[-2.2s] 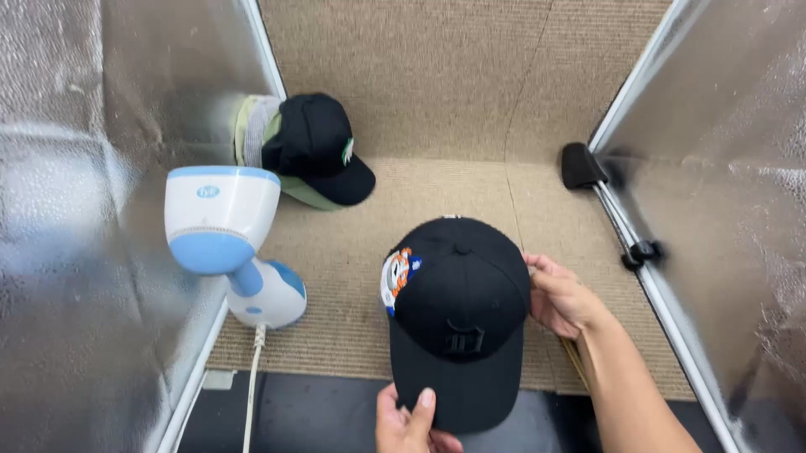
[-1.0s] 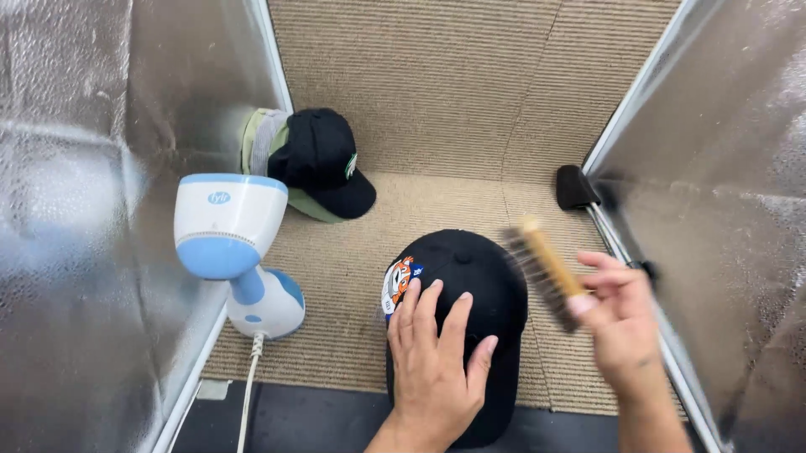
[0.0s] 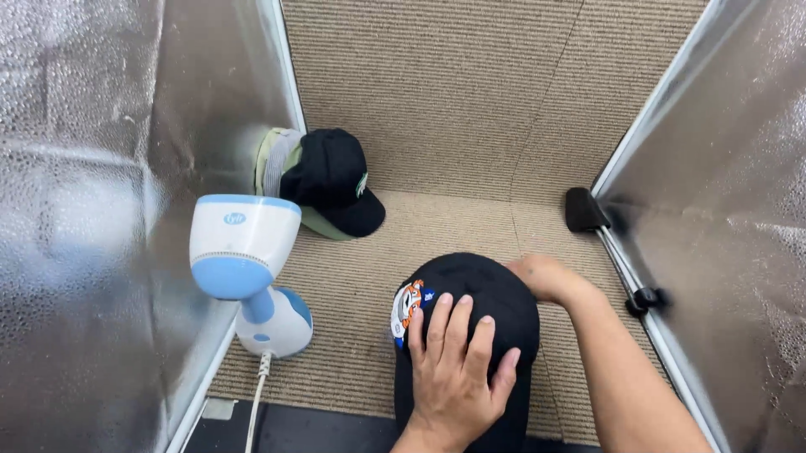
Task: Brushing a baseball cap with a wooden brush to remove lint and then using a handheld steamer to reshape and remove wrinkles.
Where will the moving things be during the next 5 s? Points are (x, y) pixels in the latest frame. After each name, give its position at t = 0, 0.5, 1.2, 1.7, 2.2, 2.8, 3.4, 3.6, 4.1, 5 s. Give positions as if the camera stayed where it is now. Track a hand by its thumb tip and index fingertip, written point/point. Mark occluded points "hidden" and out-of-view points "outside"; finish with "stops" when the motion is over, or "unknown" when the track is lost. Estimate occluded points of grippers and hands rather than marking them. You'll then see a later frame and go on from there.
wooden bristle brush: (519, 271) (483, 245) (482, 245) (489, 289) (552, 343) (560, 280) (468, 271) (484, 267) (424, 232) (397, 270)
left hand: (516, 350)/(489, 320) (513, 349)/(488, 319) (514, 349)/(487, 317) (513, 355)/(488, 319) (516, 353)/(497, 322) (509, 348)/(491, 314) (466, 296)/(476, 259) (477, 299)/(494, 268) (425, 228)/(422, 228) (416, 255)/(410, 263)
right hand: (497, 288)/(497, 290) (488, 235)/(479, 232) (496, 262)/(484, 241) (511, 315)/(505, 283) (561, 334)/(546, 338) (548, 299)/(571, 275) (450, 388)/(465, 338) (454, 383)/(466, 345) (452, 375)/(465, 338) (454, 376)/(465, 339)

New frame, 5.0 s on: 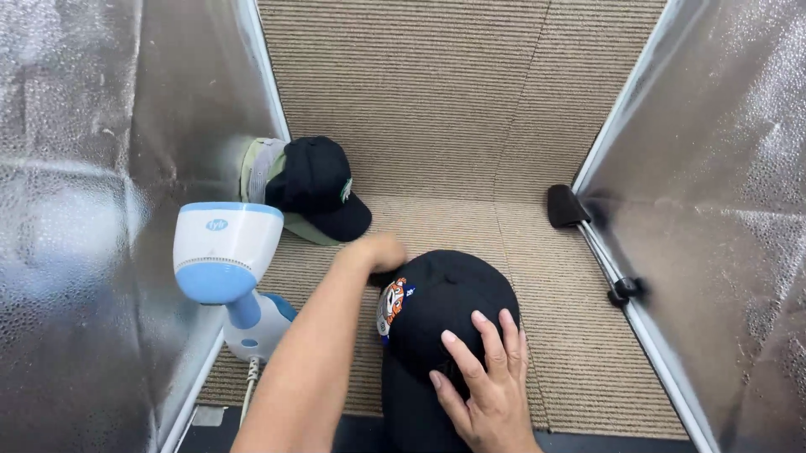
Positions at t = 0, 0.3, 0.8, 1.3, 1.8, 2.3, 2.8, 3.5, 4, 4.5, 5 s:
wooden bristle brush: (382, 276) (473, 273) (470, 248) (448, 256) (372, 307) (373, 311) (382, 257) (492, 264) (456, 244) (416, 241) (374, 290)
left hand: (400, 260)/(395, 268) (458, 290)/(472, 266) (468, 244)/(473, 239) (444, 276)/(454, 258) (374, 314)/(369, 304) (369, 329)/(356, 297) (388, 269)/(378, 247) (489, 277)/(487, 263) (448, 252)/(452, 232) (411, 239)/(409, 229) (392, 276)/(394, 283)
right hand: (437, 375)/(445, 338) (436, 377)/(446, 338) (437, 376)/(447, 339) (437, 374)/(446, 338) (440, 377)/(458, 334) (442, 379)/(462, 329) stops

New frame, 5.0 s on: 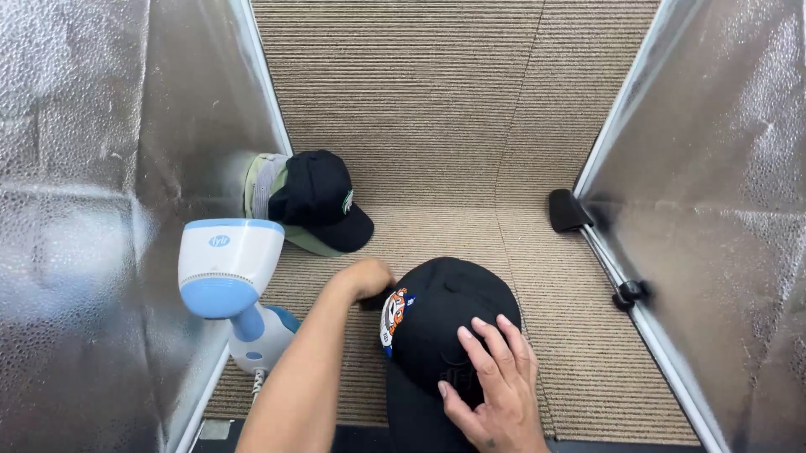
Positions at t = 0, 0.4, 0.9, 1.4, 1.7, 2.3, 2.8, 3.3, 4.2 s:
wooden bristle brush: (375, 299) (385, 283) (369, 341) (380, 325) (367, 320) (363, 318) (430, 282) (410, 286) (482, 279)
left hand: (393, 285)/(395, 292) (377, 291)/(379, 279) (368, 352)/(360, 338) (385, 361)/(360, 327) (371, 344)/(352, 317) (362, 325)/(351, 316) (434, 307)/(427, 276) (400, 308)/(391, 282) (399, 365)/(338, 329)
right hand: (444, 385)/(462, 334) (467, 284)/(475, 268) (468, 284)/(455, 262) (472, 284)/(459, 265) (468, 287)/(455, 268) (469, 286)/(454, 269) (471, 286)/(459, 275) (476, 281)/(457, 265) (496, 301)/(501, 264)

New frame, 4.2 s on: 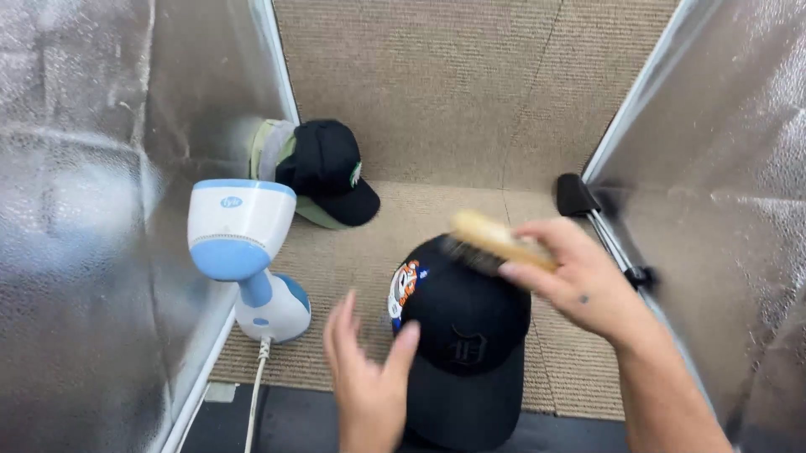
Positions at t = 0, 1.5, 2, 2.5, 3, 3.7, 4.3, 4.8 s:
wooden bristle brush: (496, 249) (520, 264) (534, 275) (564, 254) (589, 281) (430, 338) (517, 249) (551, 320)
left hand: (412, 331)/(351, 295) (434, 384)/(421, 375) (435, 381)/(421, 370) (434, 382)/(424, 374) stops
right hand: (510, 271)/(515, 235) (542, 258)/(535, 243) (548, 278)/(541, 256) (563, 282)/(575, 253) (581, 318)/(613, 290) (440, 361)/(435, 344) (521, 257)/(528, 239) (567, 330)/(571, 297)

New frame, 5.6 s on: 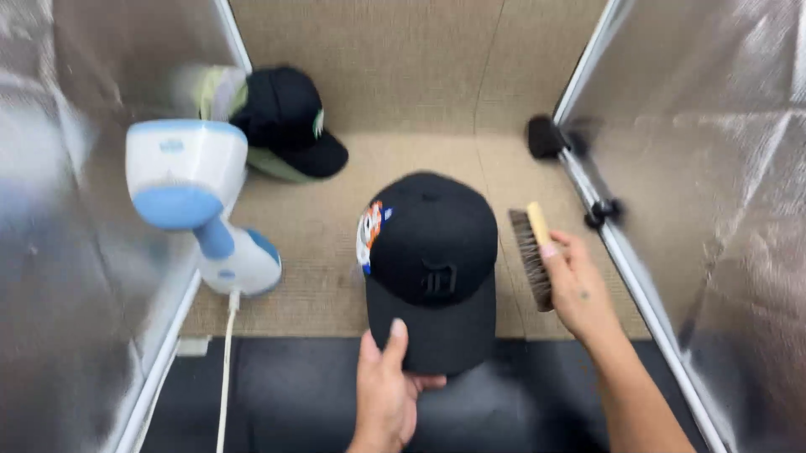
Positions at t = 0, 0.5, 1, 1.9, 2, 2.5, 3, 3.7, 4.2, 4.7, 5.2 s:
wooden bristle brush: (534, 255) (506, 327) (349, 361) (432, 362) (479, 315) (452, 236) (473, 173) (376, 268) (348, 258) (447, 139) (505, 205)
left hand: (397, 323)/(401, 315) (385, 336)/(406, 325) (334, 364)/(405, 332) (388, 341)/(424, 337) (388, 338)/(418, 331) (408, 336)/(415, 320) (411, 337)/(412, 320) (414, 343)/(406, 324) (413, 353)/(411, 332) (408, 342)/(407, 335) (411, 340)/(409, 338)
right hand: (547, 247)/(545, 236) (525, 335)/(535, 305) (375, 378)/(371, 358) (466, 396)/(451, 357) (505, 348)/(499, 309) (486, 262)/(481, 236) (492, 177)/(485, 169) (406, 312)/(392, 283) (373, 293)/(386, 278) (455, 135)/(463, 149) (524, 197)/(517, 220)

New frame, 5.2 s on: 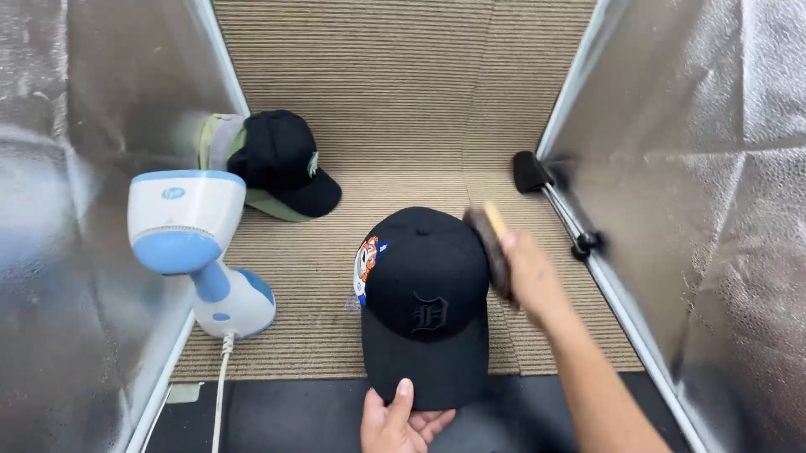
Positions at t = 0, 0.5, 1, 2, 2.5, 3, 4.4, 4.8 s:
wooden bristle brush: (491, 249) (494, 261) (525, 305) (515, 277) stops
white and blue handheld steamer: (195, 255) (195, 255) (195, 255) (195, 255) (195, 255) (195, 255) (252, 238) (303, 179)
left hand: (405, 381)/(403, 379) (408, 383)/(404, 384) (359, 333)/(351, 329) (340, 299)/(335, 290) (381, 237)/(385, 233) (380, 241)/(393, 244) (285, 235)/(257, 209) (346, 190)/(334, 176)
right hand: (510, 236)/(505, 257) (495, 250)/(502, 273) (527, 273)/(525, 281) (496, 293)/(501, 258) (449, 230)/(443, 230) (446, 231)/(441, 228) (417, 320)/(424, 256) (411, 322)/(440, 254)

